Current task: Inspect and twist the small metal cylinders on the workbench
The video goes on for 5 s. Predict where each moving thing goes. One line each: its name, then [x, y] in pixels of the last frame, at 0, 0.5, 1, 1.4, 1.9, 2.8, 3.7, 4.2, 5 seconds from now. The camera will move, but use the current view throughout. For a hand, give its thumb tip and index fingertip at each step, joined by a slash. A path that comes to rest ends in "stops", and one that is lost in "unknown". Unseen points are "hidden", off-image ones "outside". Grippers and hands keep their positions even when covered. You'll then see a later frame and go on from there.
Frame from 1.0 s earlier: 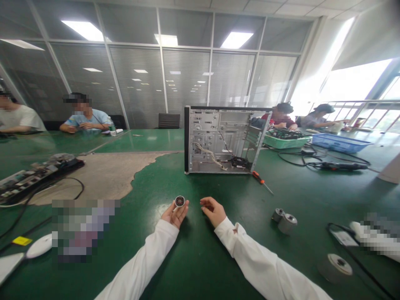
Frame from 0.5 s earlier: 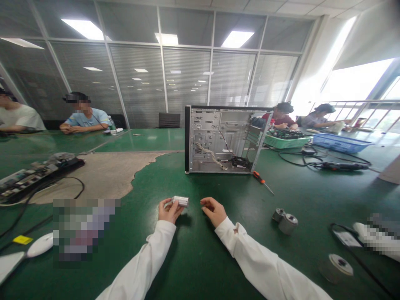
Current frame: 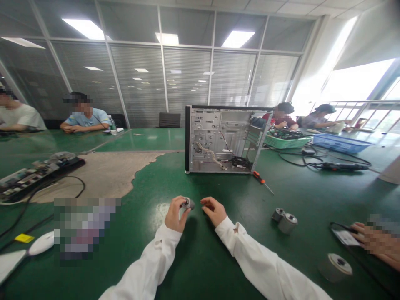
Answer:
silver metal cylinder: [188, 204] [193, 210] [189, 208] [188, 208] [188, 208] [189, 208] [189, 208] [192, 210] [249, 223]
tiny dark metal insert: hidden hidden hidden hidden [189, 201] [206, 208] stops
left hand: [189, 211]/[186, 202] [195, 217]/[191, 199] [187, 216]/[186, 197] [184, 216]/[186, 198] [184, 216]/[187, 198] [183, 216]/[186, 199] [181, 214]/[186, 203] [182, 216]/[190, 208] [186, 216]/[193, 213]
right hand: [205, 209]/[201, 203] [204, 207]/[202, 201] [201, 205]/[199, 199] [192, 203]/[189, 200] [190, 203]/[189, 203] [212, 198]/[210, 197] [215, 200]/[211, 198] [196, 220]/[193, 202] [291, 236]/[287, 223]

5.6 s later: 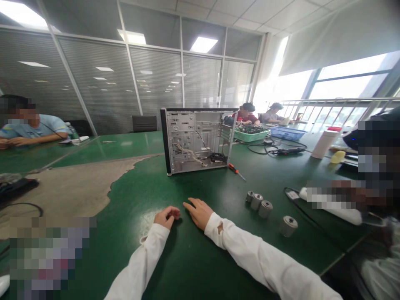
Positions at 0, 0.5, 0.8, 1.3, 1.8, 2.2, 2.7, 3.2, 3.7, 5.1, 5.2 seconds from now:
silver metal cylinder: [288, 226] [288, 226] hidden hidden hidden [288, 225] [194, 220] [181, 208] [184, 204] [181, 208] [181, 208]
left hand: [173, 218]/[179, 213] [173, 217]/[180, 212] [174, 216]/[179, 212] [174, 216]/[180, 213] [174, 216]/[179, 213] [174, 217]/[180, 213] [172, 218]/[179, 213] [180, 216]/[176, 200] [183, 212]/[184, 201] [177, 204]/[177, 202] [178, 204]/[177, 202]
right hand: [193, 213]/[184, 204] [241, 210]/[235, 206] [273, 202]/[270, 199] [269, 202]/[265, 201] [272, 205]/[269, 197] [286, 227]/[285, 212] [195, 229]/[189, 202] [185, 221]/[183, 195] stops

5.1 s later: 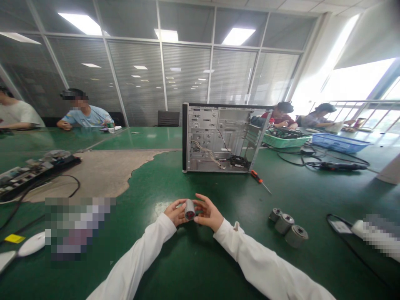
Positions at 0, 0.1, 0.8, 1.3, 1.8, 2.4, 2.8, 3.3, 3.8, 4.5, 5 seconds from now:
silver metal cylinder: [190, 210] [191, 210] [191, 211] [196, 204] [197, 202] [196, 204] [190, 204] [186, 201] [190, 204] [193, 208] [191, 211]
left hand: [188, 203]/[188, 201] [188, 203]/[188, 201] [188, 203]/[190, 205] [188, 203]/[191, 208] [189, 204]/[191, 204] [194, 211]/[191, 197] [194, 211]/[191, 200] [189, 205]/[184, 199] [184, 202]/[187, 199] [195, 219]/[191, 201] [193, 223]/[194, 202]
right hand: [195, 222]/[197, 196] [195, 221]/[197, 196] [197, 219]/[197, 201] [202, 203]/[198, 203] [205, 199]/[198, 203] [200, 203]/[197, 203] [201, 202]/[198, 202] [202, 203]/[199, 200] [201, 206]/[200, 200] [199, 213]/[199, 196] [199, 219]/[195, 200]

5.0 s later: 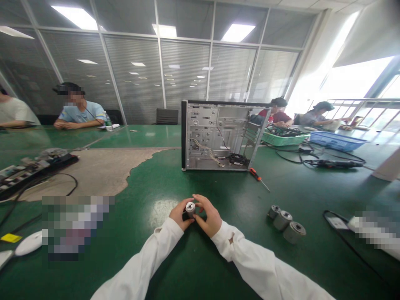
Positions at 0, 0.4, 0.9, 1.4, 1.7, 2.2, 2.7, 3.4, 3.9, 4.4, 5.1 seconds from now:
silver metal cylinder: [190, 209] [191, 210] [191, 209] [190, 209] [191, 209] [191, 209] [191, 209] [195, 211] [241, 248] [308, 243] [308, 243]
tiny dark metal insert: hidden hidden [193, 201] [191, 201] [200, 197] [205, 208] [205, 208] [205, 208] [205, 208] [205, 208] hidden
left hand: [192, 221]/[193, 200] [187, 219]/[192, 198] [188, 220]/[193, 200] [191, 219]/[192, 200] [191, 219]/[192, 200] [189, 219]/[192, 199] [184, 218]/[192, 200] [188, 213]/[190, 200] stops
right hand: [199, 217]/[194, 198] [202, 211]/[199, 196] [197, 209]/[194, 203] [193, 206]/[191, 203] [202, 201]/[200, 199] [211, 198]/[209, 195] [211, 199]/[210, 196] [197, 220]/[197, 200] [248, 257]/[246, 232] unknown

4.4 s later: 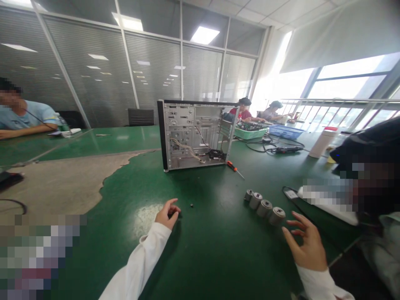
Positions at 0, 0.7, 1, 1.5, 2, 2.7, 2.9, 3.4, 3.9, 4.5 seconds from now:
silver metal cylinder: [264, 209] [264, 209] [264, 209] [264, 209] [264, 209] [263, 206] [265, 205] [241, 211] [173, 211] [174, 209]
left hand: [176, 212]/[176, 200] [176, 212]/[177, 200] [176, 212]/[177, 201] [177, 211]/[177, 200] [177, 211]/[177, 200] [183, 210]/[186, 199] unknown

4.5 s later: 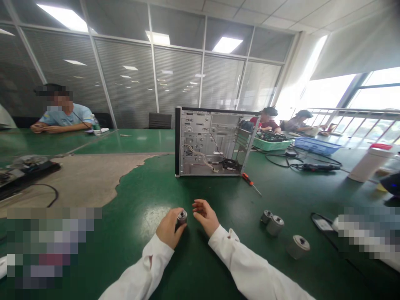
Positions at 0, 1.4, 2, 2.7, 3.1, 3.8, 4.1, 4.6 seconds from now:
silver metal cylinder: [182, 218] [181, 222] [186, 217] [190, 211] [192, 211] [187, 219] [186, 219] [178, 212]
left hand: [183, 224]/[184, 212] [179, 214]/[180, 214] [178, 215]/[179, 217] [183, 223]/[183, 215] [185, 226]/[184, 214] [188, 227]/[182, 215] [186, 224]/[184, 217] [174, 213]/[181, 216]
right hand: [195, 215]/[195, 203] [187, 234]/[189, 207] [193, 221]/[192, 209] [197, 214]/[194, 207] [198, 211]/[194, 208] [191, 215]/[189, 216] [192, 214]/[188, 219] [195, 211]/[190, 218]

